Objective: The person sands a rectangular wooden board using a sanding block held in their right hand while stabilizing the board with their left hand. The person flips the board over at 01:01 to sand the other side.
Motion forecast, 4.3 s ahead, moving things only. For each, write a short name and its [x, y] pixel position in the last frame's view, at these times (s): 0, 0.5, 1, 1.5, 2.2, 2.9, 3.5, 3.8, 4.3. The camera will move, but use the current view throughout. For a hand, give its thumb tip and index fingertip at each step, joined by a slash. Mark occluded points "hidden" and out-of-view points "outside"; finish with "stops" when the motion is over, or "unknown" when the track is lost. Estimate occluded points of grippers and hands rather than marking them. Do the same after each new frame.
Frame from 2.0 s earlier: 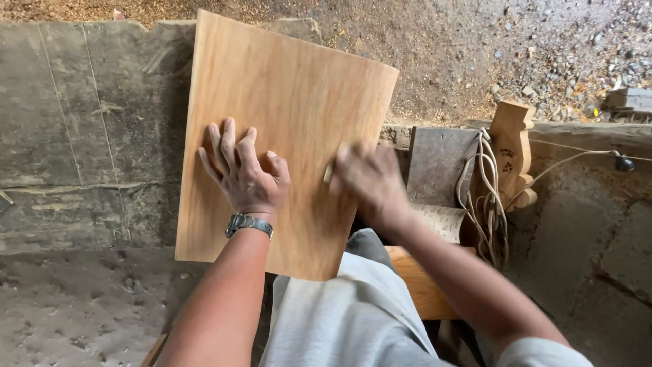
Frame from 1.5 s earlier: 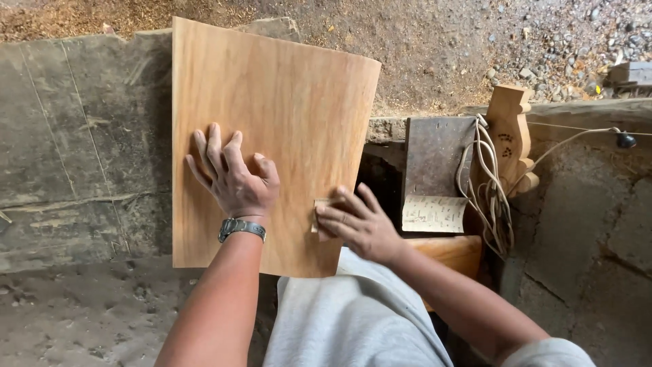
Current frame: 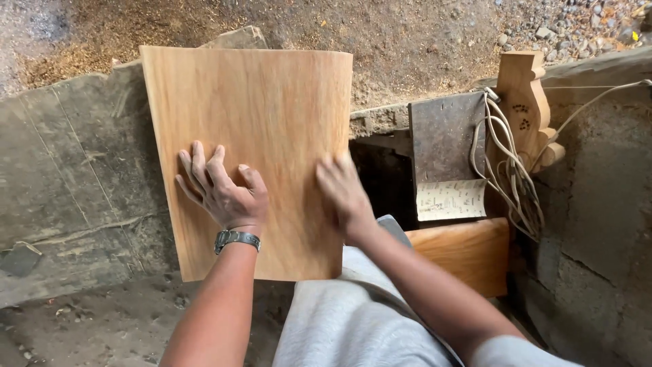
right hand: [332, 191]/[317, 168] [326, 170]/[327, 139] [327, 186]/[320, 158] [327, 179]/[322, 147] [317, 101]/[305, 62] [313, 216]/[305, 188] [313, 266]/[314, 239] [314, 194]/[320, 165] [318, 172]/[317, 144]

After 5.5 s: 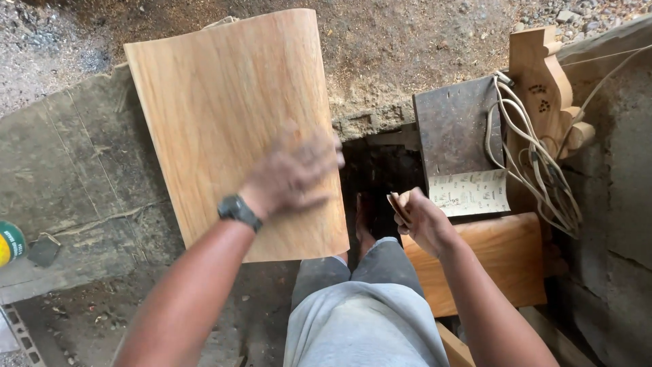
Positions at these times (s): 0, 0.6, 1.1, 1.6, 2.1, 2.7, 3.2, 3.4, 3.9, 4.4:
small folded sandpaper piece: [399, 209] [375, 200] [335, 175] [336, 163] [339, 185] [344, 176] [316, 32] [332, 162] [340, 165] [338, 214]
left hand: [332, 198]/[342, 159] [305, 226]/[294, 198] [261, 185]/[238, 161] stops
right hand: [409, 192]/[398, 202] [369, 206]/[370, 204] [324, 173]/[336, 169] [325, 150]/[333, 153] [326, 167]/[334, 169] [326, 165]/[337, 170] [305, 25]/[306, 33] [317, 151]/[327, 158] [326, 164]/[339, 172] [330, 203]/[342, 202]

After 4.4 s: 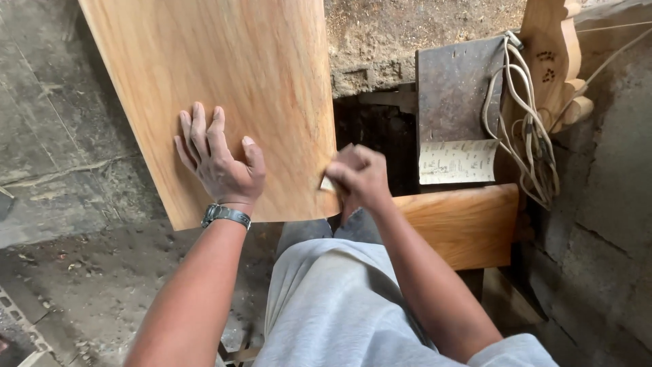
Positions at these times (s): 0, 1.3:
rectangular wooden board: [226, 87] [231, 107]
small folded sandpaper piece: [332, 181] [349, 190]
right hand: [324, 170]/[337, 169] [335, 184]/[353, 198]

